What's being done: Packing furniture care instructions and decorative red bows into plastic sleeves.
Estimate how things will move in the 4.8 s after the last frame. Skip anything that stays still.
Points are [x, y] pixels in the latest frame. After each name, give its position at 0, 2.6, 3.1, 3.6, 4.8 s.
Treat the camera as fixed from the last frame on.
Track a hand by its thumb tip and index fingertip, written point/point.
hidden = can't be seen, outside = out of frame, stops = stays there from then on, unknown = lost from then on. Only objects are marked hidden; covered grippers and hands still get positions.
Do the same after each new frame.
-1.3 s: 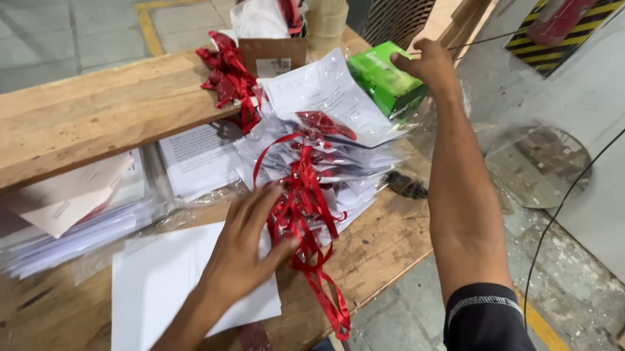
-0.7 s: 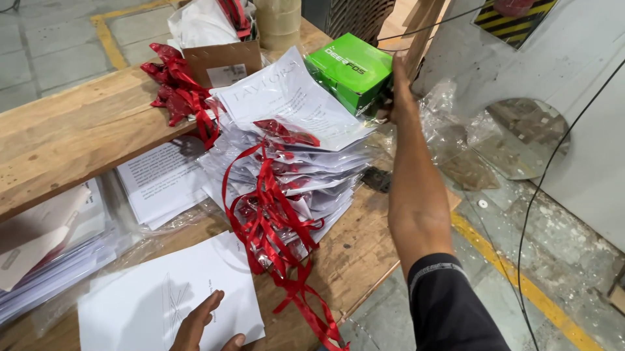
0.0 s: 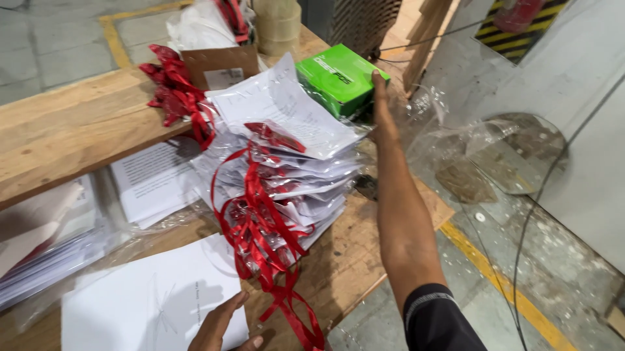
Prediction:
green Deerfos cardboard box: [342, 80] [54, 113] stops
right hand: [379, 73]/[368, 82] [352, 104]/[365, 106] [356, 103]/[369, 105] [266, 81]/[271, 75] [191, 283]/[171, 253]

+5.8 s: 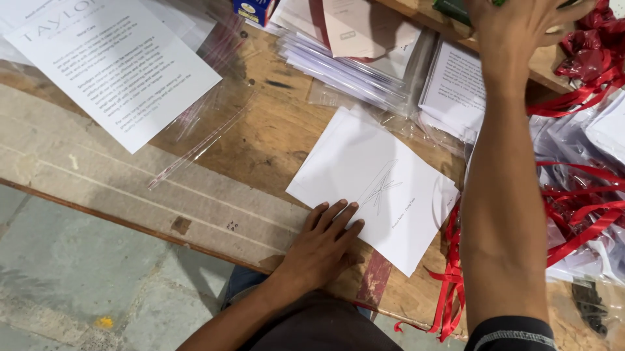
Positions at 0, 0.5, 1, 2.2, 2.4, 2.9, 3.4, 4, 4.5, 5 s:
green Deerfos cardboard box: outside [420, 5] stops
dining table instruction sheet: [373, 187] [373, 187] [373, 187] [373, 187] [373, 187] [383, 184] [381, 181] [325, 144] [359, 154] [366, 129]
clear plastic sleeve with Taylor's care sheet: [115, 66] [115, 66] [115, 66] [115, 66] [115, 66] [115, 66] [115, 66] [115, 66] [111, 48] [112, 54]
left hand: [358, 263]/[362, 222] [350, 242]/[352, 229] [231, 193]/[222, 172] [311, 210]/[296, 182] [315, 208]/[302, 178] [323, 193]/[315, 162] [321, 179]/[316, 171] [241, 172]/[230, 162] [164, 88]/[130, 61] [168, 123]/[157, 104]

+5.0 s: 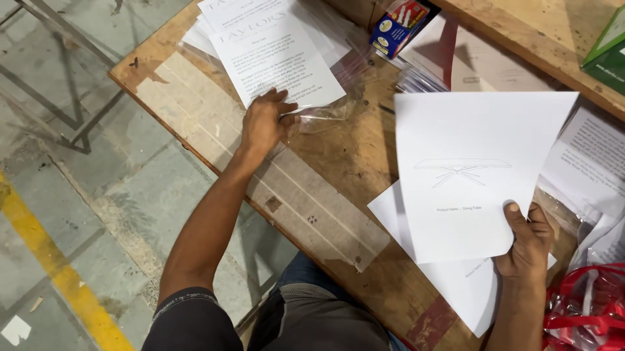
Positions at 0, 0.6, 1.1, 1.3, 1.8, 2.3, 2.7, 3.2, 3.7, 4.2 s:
dining table instruction sheet: [474, 174] [479, 188] [477, 253] [493, 276] [473, 274] [454, 308] [462, 307] [411, 294] [407, 289] [413, 270]
clear plastic sleeve with Taylor's care sheet: [273, 60] [304, 107] [311, 112] [320, 124] [312, 124] [318, 129] [314, 128] stops
left hand: [297, 122]/[295, 105] [325, 164]/[319, 143] [322, 161]/[329, 144] [339, 171]/[342, 164] [343, 201]/[345, 190] [347, 209]/[355, 194] [351, 201]/[347, 196] [348, 214]/[350, 190] [337, 199]/[347, 174] [339, 192]/[343, 184]
right hand: [511, 203]/[509, 199] [533, 218]/[533, 210] [535, 269]/[532, 263] [546, 286]/[538, 271] [519, 323]/[528, 311] outside/[522, 347] outside [465, 349]/[472, 333] [463, 348]/[472, 330] [458, 341]/[476, 324]

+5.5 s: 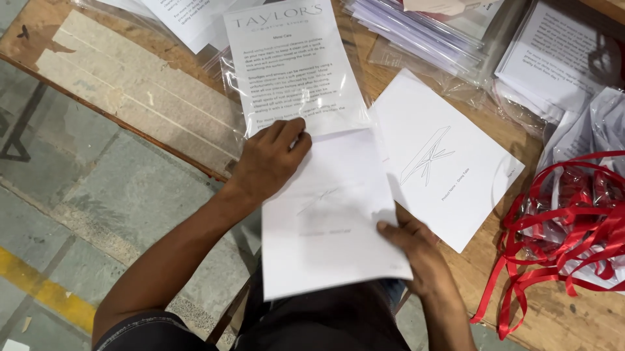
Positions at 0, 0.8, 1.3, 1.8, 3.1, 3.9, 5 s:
dining table instruction sheet: [332, 210] [331, 179] [329, 177] [317, 145] hidden hidden hidden
clear plastic sleeve with Taylor's care sheet: [293, 76] [291, 82] [282, 80] [268, 85] [267, 76] [266, 83] [269, 89]
left hand: [296, 143]/[298, 138] [299, 157]/[308, 143] [298, 157]/[307, 140] [298, 164]/[304, 144] [295, 159]/[301, 138] [364, 88]/[357, 61] [356, 100]/[361, 70]
right hand: [378, 230]/[371, 220] [389, 226]/[387, 215] [350, 227]/[341, 230] [319, 159]/[312, 167] [316, 141]/[308, 143] [309, 141]/[307, 149] [313, 139]/[315, 140]

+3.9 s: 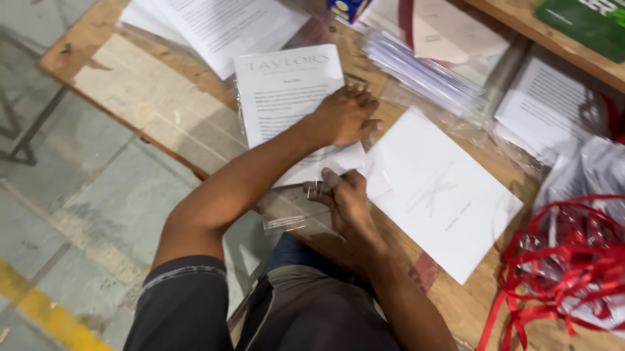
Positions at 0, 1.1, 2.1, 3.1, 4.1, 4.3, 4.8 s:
clear plastic sleeve with Taylor's care sheet: [298, 112] [300, 117] [325, 122] [312, 122] [312, 122] [307, 116] [292, 122]
red bow with ribbon: hidden hidden hidden hidden hidden [547, 255] [379, 258]
left hand: [381, 124]/[375, 100] [372, 134]/[378, 108] [338, 214]/[338, 177] [334, 205]/[326, 169] [331, 225]/[324, 178] [320, 217]/[323, 200] [324, 203]/[320, 196]
right hand: [327, 168]/[323, 175] [331, 167]/[331, 167] [483, 199]/[490, 191] outside unknown

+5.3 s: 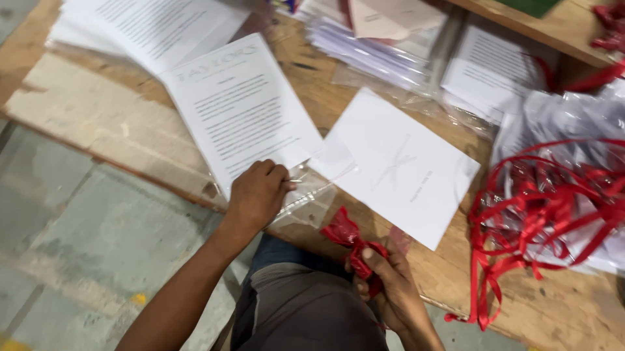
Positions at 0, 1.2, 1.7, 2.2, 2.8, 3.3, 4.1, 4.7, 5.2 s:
clear plastic sleeve with Taylor's care sheet: [244, 115] [249, 117] [228, 113] [222, 116] [243, 119] [236, 132] stops
red bow with ribbon: [353, 244] [274, 162] [269, 168] [256, 170] [254, 160] [255, 174] stops
left hand: [297, 187]/[287, 182] [310, 153]/[303, 154] [301, 212]/[289, 183] [290, 208]/[287, 190] [303, 185]/[294, 159] [273, 247]/[276, 227] [279, 240]/[273, 223] stops
right hand: [372, 250]/[368, 247] [302, 174]/[298, 162] [298, 183]/[292, 185] [283, 175]/[274, 178] [263, 310]/[260, 307] [301, 266]/[281, 255] [295, 238]/[282, 227] [333, 212]/[323, 200] [295, 235]/[287, 226]

